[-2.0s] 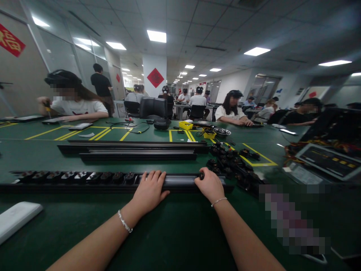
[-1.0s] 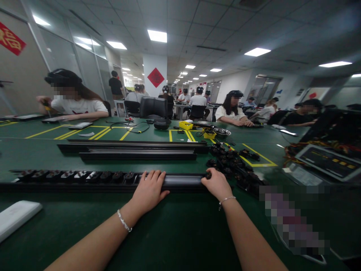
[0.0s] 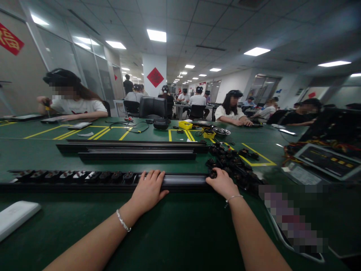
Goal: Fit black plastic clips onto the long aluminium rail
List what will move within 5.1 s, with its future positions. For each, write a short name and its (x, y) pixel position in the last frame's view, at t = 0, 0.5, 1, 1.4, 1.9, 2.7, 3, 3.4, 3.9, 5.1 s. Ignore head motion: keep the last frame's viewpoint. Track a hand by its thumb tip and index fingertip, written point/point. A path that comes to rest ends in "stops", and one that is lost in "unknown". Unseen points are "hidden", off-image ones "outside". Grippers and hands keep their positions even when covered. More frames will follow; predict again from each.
black plastic clip: (213, 174) (216, 174) (218, 174) (221, 173) (223, 174) (228, 174) (234, 175) (235, 165) (232, 165) hidden
left hand: (167, 190)/(165, 173) (167, 189)/(165, 173) (167, 189)/(165, 173) (167, 189)/(166, 173) (167, 189)/(165, 173) (167, 190)/(165, 173) (167, 189)/(165, 173) (167, 189)/(165, 173) (167, 189)/(166, 173) (130, 180)/(134, 172)
right hand: (209, 178)/(213, 170) (212, 178)/(218, 170) (216, 178)/(219, 170) (218, 178)/(221, 170) (220, 178)/(221, 170) (225, 178)/(225, 172) (231, 178)/(231, 173) (231, 167)/(236, 161) (230, 165)/(230, 160) (178, 178)/(177, 171)

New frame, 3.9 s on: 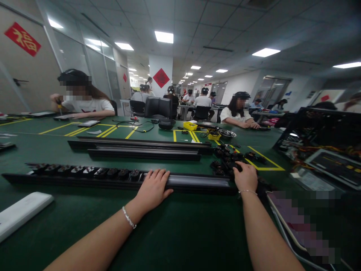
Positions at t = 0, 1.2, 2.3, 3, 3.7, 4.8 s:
black plastic clip: (135, 175) (133, 174) (133, 174) (135, 174) (141, 175) (143, 175)
left hand: (172, 189)/(170, 173) (136, 178)/(140, 171) (135, 178)/(139, 171) (135, 178)/(139, 171) (141, 178)/(144, 171) (144, 177)/(142, 175)
right hand: (236, 168)/(236, 163) (182, 179)/(182, 171) stops

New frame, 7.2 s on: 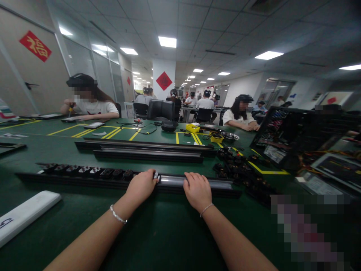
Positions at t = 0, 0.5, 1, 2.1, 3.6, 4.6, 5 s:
black plastic clip: (157, 176) (157, 176) (161, 177) (162, 177) (164, 177) (168, 178) (169, 178)
left hand: (157, 179)/(155, 173) (158, 179)/(155, 173) (162, 180)/(159, 174) (163, 180)/(160, 175) (166, 191)/(160, 171) (166, 192)/(166, 172) (166, 193)/(165, 174)
right hand: (185, 180)/(185, 174) (186, 179)/(185, 173) (186, 180)/(185, 173) (185, 180)/(185, 173) (185, 180)/(184, 173) (182, 186)/(178, 178) (178, 193)/(171, 184)

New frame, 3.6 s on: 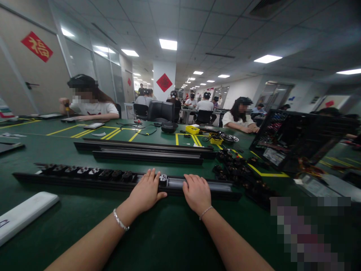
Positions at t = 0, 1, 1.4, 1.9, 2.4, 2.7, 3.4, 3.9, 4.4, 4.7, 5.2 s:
black plastic clip: (164, 179) (168, 180) (169, 180) (169, 180) (170, 181) (171, 180) (174, 181) (176, 180) (178, 180) (180, 181) (181, 181)
left hand: (166, 193)/(159, 172) (165, 194)/(165, 174) (165, 195)/(165, 176) (163, 194)/(165, 177) stops
right hand: (185, 182)/(184, 175) (181, 188)/(177, 180) (178, 195)/(171, 186) (179, 195)/(171, 185) (179, 196)/(172, 185) (179, 196)/(172, 186) (182, 196)/(175, 186) (184, 195)/(177, 186) (186, 195)/(179, 187) (187, 194)/(181, 188) (176, 181)/(180, 172)

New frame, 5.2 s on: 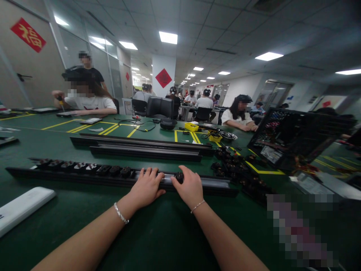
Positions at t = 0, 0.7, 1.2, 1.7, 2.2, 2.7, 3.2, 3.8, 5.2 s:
black plastic clip: (179, 177) (179, 177) (180, 176) (181, 177) (187, 177) (188, 177) (192, 177) (198, 177) (207, 176)
right hand: (175, 177)/(179, 169) (176, 176)/(177, 175) (177, 176)/(177, 175) (179, 176)/(178, 175) (185, 177)/(184, 175) (186, 177)/(185, 176) (189, 178)/(188, 177) (196, 178)/(196, 171) (204, 179)/(206, 173)

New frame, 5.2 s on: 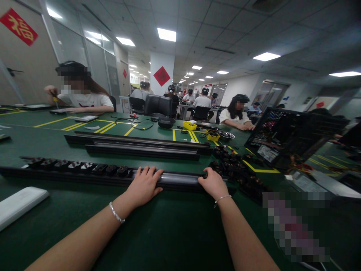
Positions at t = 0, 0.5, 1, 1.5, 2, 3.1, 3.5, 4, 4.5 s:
black plastic clip: (205, 175) (208, 175) (213, 175) (217, 175) (220, 175) (228, 177) (232, 177) (244, 171) (241, 168)
left hand: (160, 187)/(163, 171) (160, 187)/(163, 171) (160, 187)/(163, 171) (160, 187)/(163, 171) (160, 187)/(163, 171) (160, 187)/(162, 171) (160, 187)/(163, 171) (161, 187)/(163, 171) (129, 163)/(133, 160)
right hand: (202, 177)/(204, 172) (205, 177)/(208, 172) (210, 178)/(212, 174) (212, 178)/(216, 175) (216, 178)/(220, 174) (224, 180)/(227, 177) (227, 180)/(230, 178) (238, 170)/(246, 169) (241, 170)/(241, 165)

